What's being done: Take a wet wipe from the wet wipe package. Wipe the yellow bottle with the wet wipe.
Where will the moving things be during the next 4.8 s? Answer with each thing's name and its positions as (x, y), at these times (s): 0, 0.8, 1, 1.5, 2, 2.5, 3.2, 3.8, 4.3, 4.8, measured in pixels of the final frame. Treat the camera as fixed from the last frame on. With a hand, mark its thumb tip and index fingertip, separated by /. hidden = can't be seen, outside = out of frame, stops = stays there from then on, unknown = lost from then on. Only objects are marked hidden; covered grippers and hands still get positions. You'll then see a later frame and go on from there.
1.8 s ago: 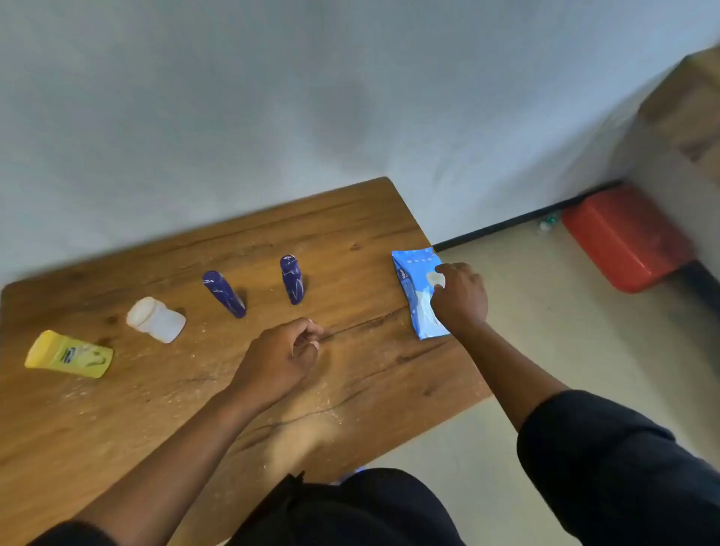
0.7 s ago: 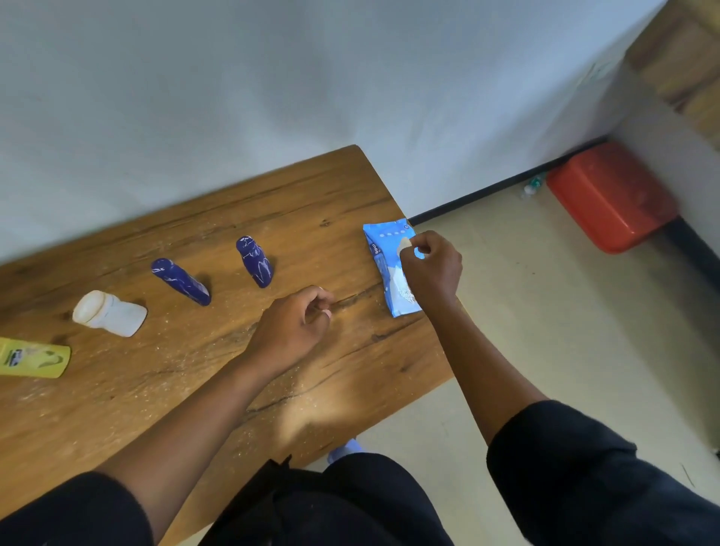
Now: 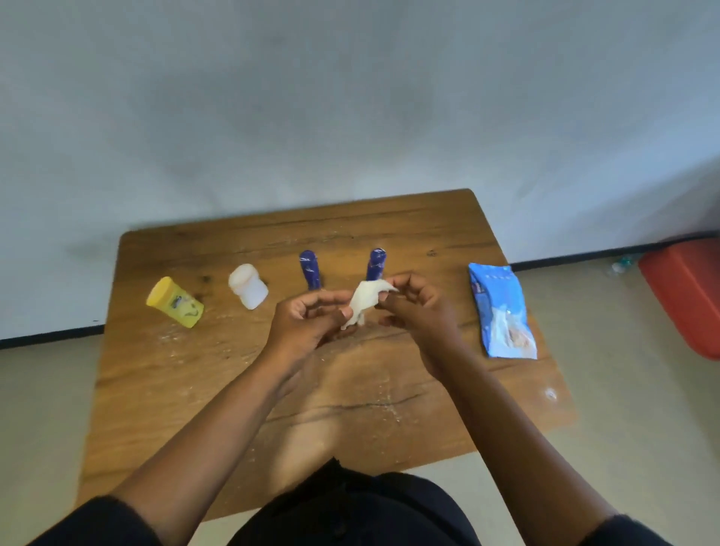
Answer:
white wet wipe: (367, 297) (236, 323) (239, 325) (238, 322) (233, 327) (189, 342) (124, 377) (139, 388) (152, 413) (139, 360)
yellow lotion bottle: (175, 303) (175, 303) (175, 303) (176, 295) (182, 327) (183, 357) (151, 351) (160, 355) (137, 350) (185, 363)
left hand: (349, 315)/(349, 299) (204, 341)/(201, 336) (163, 314)/(135, 301) (175, 295)/(155, 285) (177, 320)/(166, 325) (148, 334)/(155, 341) (64, 283)/(145, 314) (71, 288)/(159, 318) (32, 285)/(139, 315) (87, 297)/(186, 312)
right hand: (382, 296)/(381, 288) (242, 331)/(243, 317) (244, 333)/(244, 320) (241, 328)/(248, 318) (240, 334)/(242, 323) (205, 342)/(198, 327) (143, 380)/(144, 359) (166, 373)/(147, 368) (181, 394)/(161, 394) (174, 344)/(149, 340)

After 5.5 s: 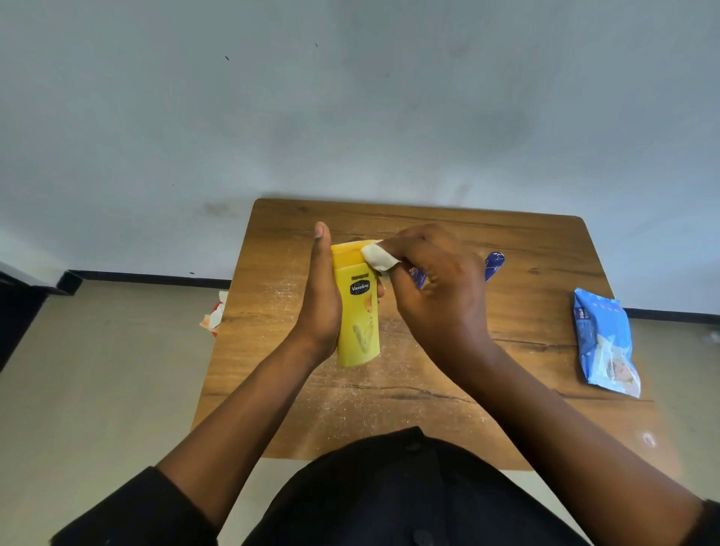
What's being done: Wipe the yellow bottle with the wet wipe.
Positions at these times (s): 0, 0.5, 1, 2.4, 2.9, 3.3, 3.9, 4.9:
white wet wipe: (379, 258) (373, 262) (372, 266) (388, 282) (393, 274) (404, 264) (351, 259) (347, 319)
yellow lotion bottle: (357, 303) (359, 302) (361, 306) (371, 305) (375, 299) (371, 279) (356, 291) (336, 285)
left hand: (316, 230)/(385, 260) (324, 229)/(389, 258) (328, 232)/(385, 263) (416, 322)/(393, 288) (417, 315)/(400, 285) (397, 275)/(393, 282) (328, 201)/(347, 244) (318, 208)/(330, 247)
right hand: (400, 260)/(387, 243) (398, 261)/(385, 246) (395, 266)/(380, 249) (396, 281)/(387, 269) (401, 273)/(395, 261) (414, 260)/(408, 248) (374, 255)/(363, 243) (370, 311)/(359, 299)

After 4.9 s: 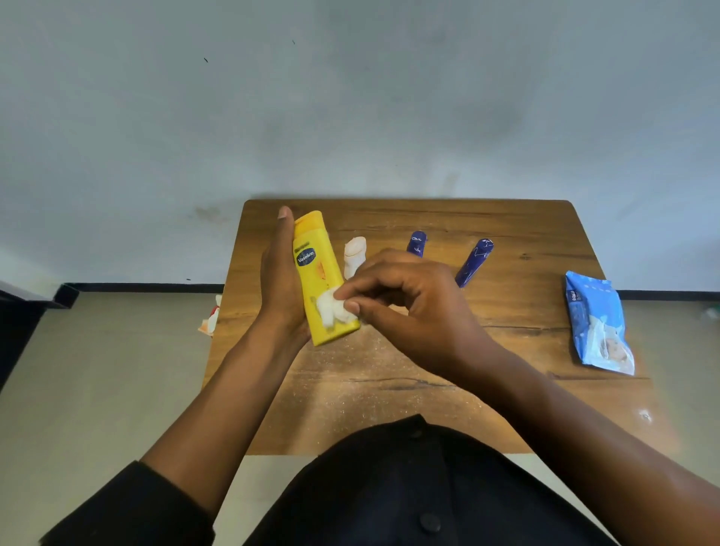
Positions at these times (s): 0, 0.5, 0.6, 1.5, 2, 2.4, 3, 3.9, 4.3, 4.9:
white wet wipe: (333, 308) (334, 280) (340, 258) (338, 245) (343, 256) (352, 253) (337, 318) (362, 328) (364, 233) (361, 259)
yellow lotion bottle: (323, 277) (354, 305) (355, 305) (349, 301) (350, 294) (350, 296) (343, 267) (320, 265) (349, 285) (323, 275)
left hand: (299, 202)/(315, 241) (326, 213)/(386, 258) (325, 215)/(399, 245) (318, 207)/(406, 245) (319, 190)/(409, 207) (329, 199)/(405, 232) (319, 181)/(396, 220) (281, 193)/(351, 225) (322, 203)/(400, 202) (290, 239)/(326, 235)
right hand: (355, 300)/(344, 289) (350, 275)/(339, 263) (356, 256)/(345, 244) (360, 239)/(345, 225) (369, 246)/(357, 235) (379, 247)/(361, 235) (357, 304)/(339, 300) (378, 315)/(360, 307) (385, 239)/(366, 219) (382, 263)/(366, 246)

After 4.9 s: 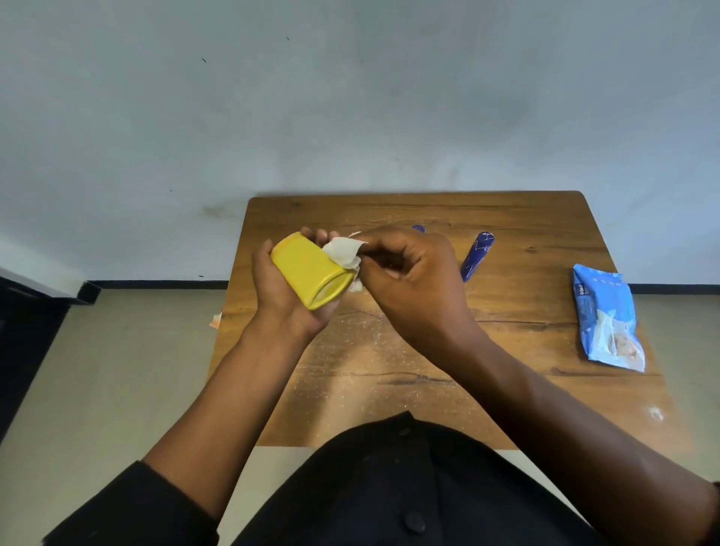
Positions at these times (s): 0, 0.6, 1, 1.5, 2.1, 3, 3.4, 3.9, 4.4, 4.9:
white wet wipe: (344, 253) (331, 264) (348, 249) (383, 249) (403, 223) (369, 239) (386, 266) (410, 241) (391, 266) (423, 228)
yellow lotion bottle: (312, 270) (304, 257) (300, 254) (302, 245) (327, 261) (363, 277) (377, 295) (368, 276) (358, 283) (362, 257)
left hand: (279, 234)/(313, 230) (267, 255)/(298, 234) (260, 245)/(294, 228) (237, 196)/(293, 199) (357, 225)/(360, 216) (410, 308)/(378, 239) (427, 317)/(380, 259) (372, 287)/(370, 274) (371, 292)/(362, 280) (343, 251)/(361, 253)
right hand: (365, 258)/(349, 240) (352, 267)/(342, 250) (369, 250)/(360, 235) (396, 252)/(391, 233) (406, 224)/(397, 208) (381, 247)/(370, 230) (379, 263)/(384, 256) (406, 247)/(412, 238) (392, 268)/(391, 258) (425, 212)/(425, 205)

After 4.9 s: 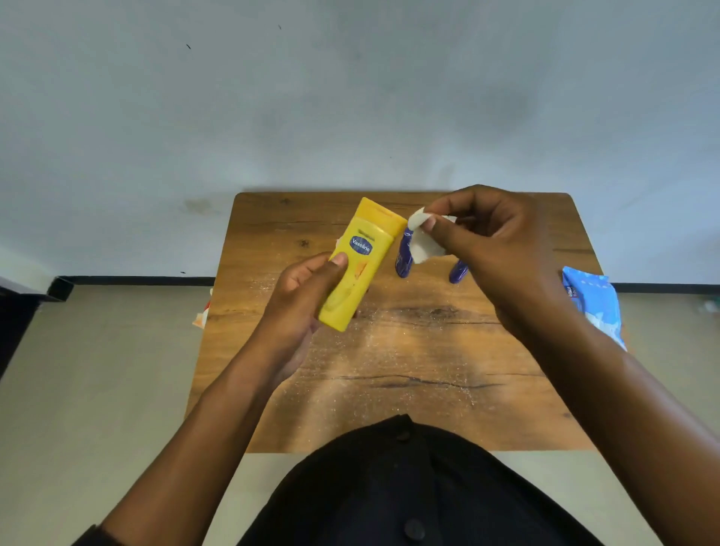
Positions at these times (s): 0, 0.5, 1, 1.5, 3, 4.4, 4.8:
white wet wipe: (428, 235) (355, 288) (367, 231) (346, 259) (370, 225) (402, 226) (362, 253)
yellow lotion bottle: (361, 263) (348, 241) (371, 259) (345, 247) (366, 297) (340, 258) (311, 230)
left hand: (342, 257)/(360, 258) (331, 257)/(350, 249) (356, 273)/(368, 260) (312, 246)/(366, 247) (370, 308)/(385, 283) (343, 281)/(352, 247) (291, 222)/(335, 227)
right hand: (430, 218)/(430, 212) (371, 284)/(368, 271) (388, 231)/(383, 220) (358, 260)/(352, 247) (393, 233)/(381, 219) (418, 224)/(405, 206) (377, 250)/(372, 231)

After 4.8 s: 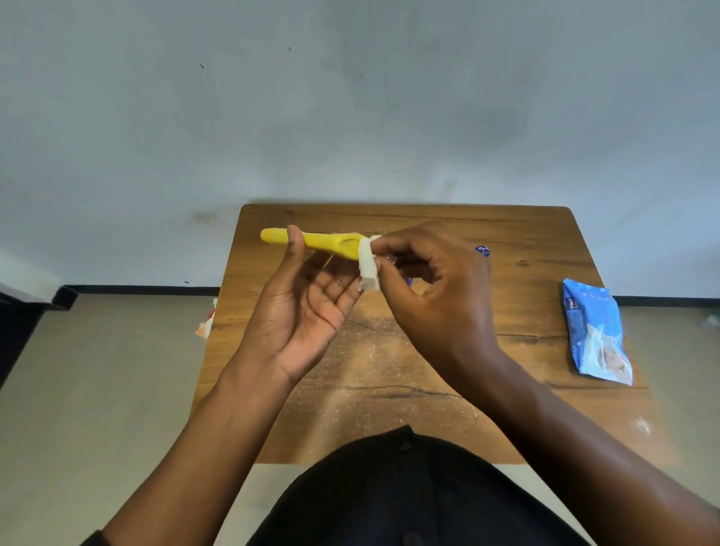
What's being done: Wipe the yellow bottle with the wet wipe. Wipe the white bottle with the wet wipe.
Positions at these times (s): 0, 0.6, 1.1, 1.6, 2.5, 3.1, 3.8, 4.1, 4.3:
white wet wipe: (368, 262) (346, 279) (372, 299) (364, 288) (383, 289) (400, 297) (392, 305) stops
yellow lotion bottle: (317, 241) (314, 247) (280, 261) (296, 278) (297, 279) (307, 283) (312, 315) stops
left hand: (299, 233)/(340, 238) (315, 243)/(338, 243) (306, 266)/(277, 263) (318, 283)/(287, 277) (305, 309)/(266, 293) (303, 285)/(308, 267) (313, 320)/(317, 295) (331, 307)/(318, 282) (340, 267)/(330, 250)
right hand: (382, 259)/(377, 242) (368, 273)/(360, 258) (388, 296)/(381, 283) (377, 286)/(372, 275) (396, 285)/(390, 273) (412, 294)/(406, 281) (404, 301)/(399, 290) stops

